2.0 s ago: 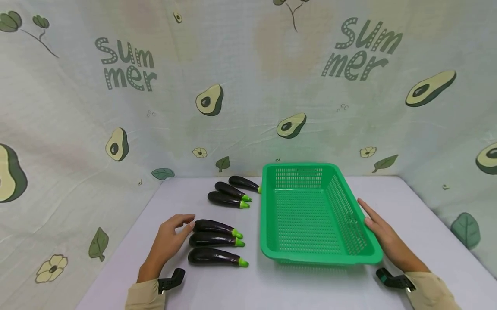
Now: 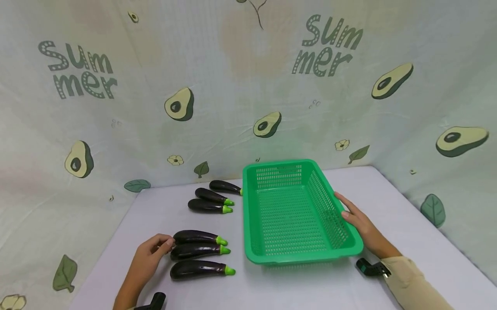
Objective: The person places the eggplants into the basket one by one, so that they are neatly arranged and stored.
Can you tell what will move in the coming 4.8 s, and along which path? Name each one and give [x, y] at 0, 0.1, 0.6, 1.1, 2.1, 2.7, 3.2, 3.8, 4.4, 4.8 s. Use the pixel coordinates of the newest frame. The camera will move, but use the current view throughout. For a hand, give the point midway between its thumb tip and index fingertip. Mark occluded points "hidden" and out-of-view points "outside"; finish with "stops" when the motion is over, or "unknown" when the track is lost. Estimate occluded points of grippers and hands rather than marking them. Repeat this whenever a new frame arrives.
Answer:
dark purple eggplant with green stem: [200, 270] [200, 270] [200, 270] [200, 270] [199, 266] [201, 259] [206, 249] [211, 240] [207, 230] [210, 227]
left hand: [172, 244] [172, 245] [176, 259] [179, 266] [188, 271] [190, 266] [198, 255] [205, 246] [201, 237] [204, 233]

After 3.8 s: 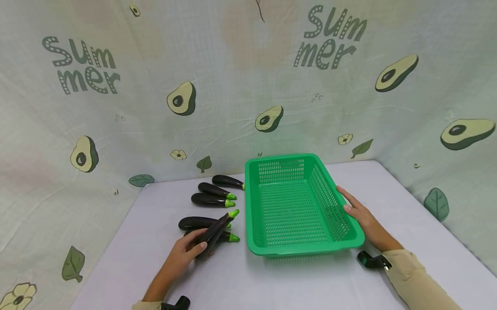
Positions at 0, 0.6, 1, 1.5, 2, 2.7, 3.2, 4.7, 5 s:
dark purple eggplant with green stem: [214, 233] [210, 223] [213, 221] [215, 215] [217, 209] [223, 204] [227, 196] [258, 173] [259, 171]
left hand: [208, 239] [204, 230] [207, 227] [210, 222] [213, 216] [220, 211] [222, 202] [253, 178] [254, 177]

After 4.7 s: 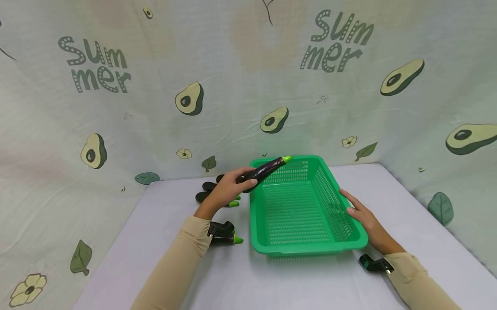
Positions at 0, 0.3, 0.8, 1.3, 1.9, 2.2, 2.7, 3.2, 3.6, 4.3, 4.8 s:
dark purple eggplant with green stem: [262, 172] [263, 171] [273, 169] [278, 164] [282, 164] [283, 164] [279, 168] [284, 169] [288, 171] [285, 172] [288, 178]
left hand: [258, 177] [259, 176] [267, 173] [272, 168] [279, 167] [279, 167] [277, 171] [281, 172] [284, 173] [285, 174] [285, 179]

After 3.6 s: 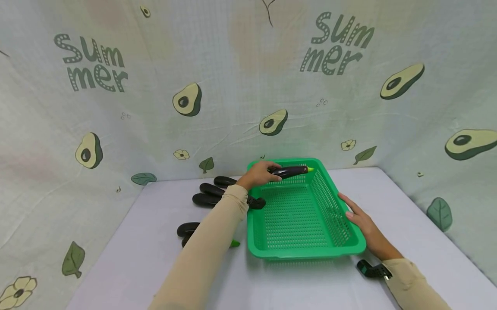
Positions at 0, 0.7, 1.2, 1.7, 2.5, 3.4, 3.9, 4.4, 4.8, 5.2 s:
dark purple eggplant with green stem: [288, 172] [286, 173] [288, 179] [286, 181] [285, 189] stops
left hand: [284, 174] [284, 175] [284, 180] [282, 182] [284, 175] [261, 177] [246, 191] [237, 202] [234, 208] [221, 211]

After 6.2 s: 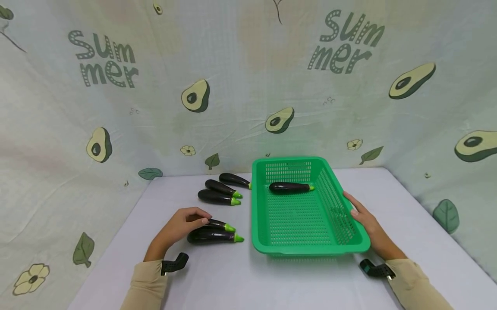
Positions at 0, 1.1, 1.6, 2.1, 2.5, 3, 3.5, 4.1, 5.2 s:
dark purple eggplant with green stem: [214, 236] [214, 236] [212, 236] [214, 232] [213, 225] [213, 218] [213, 214] [216, 209] [218, 201]
left hand: [208, 222] [198, 235] [200, 237] [201, 235] [200, 232] [201, 226] [202, 223] [205, 220] [208, 210]

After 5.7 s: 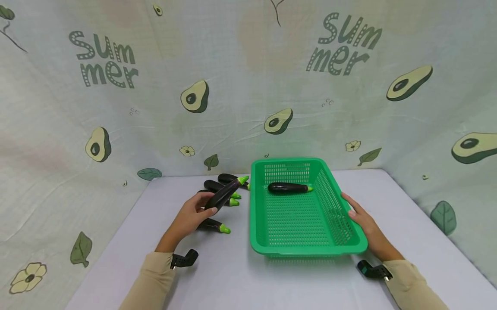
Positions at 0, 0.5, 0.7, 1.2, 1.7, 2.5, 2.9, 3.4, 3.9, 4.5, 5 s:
dark purple eggplant with green stem: [222, 195] [225, 192] [229, 190] [234, 187] [240, 186] [251, 187] [257, 186] [262, 184] [266, 183] [271, 182] [272, 181]
left hand: [216, 204] [219, 200] [223, 198] [227, 195] [232, 194] [242, 194] [248, 193] [252, 191] [257, 189] [263, 186] [264, 185]

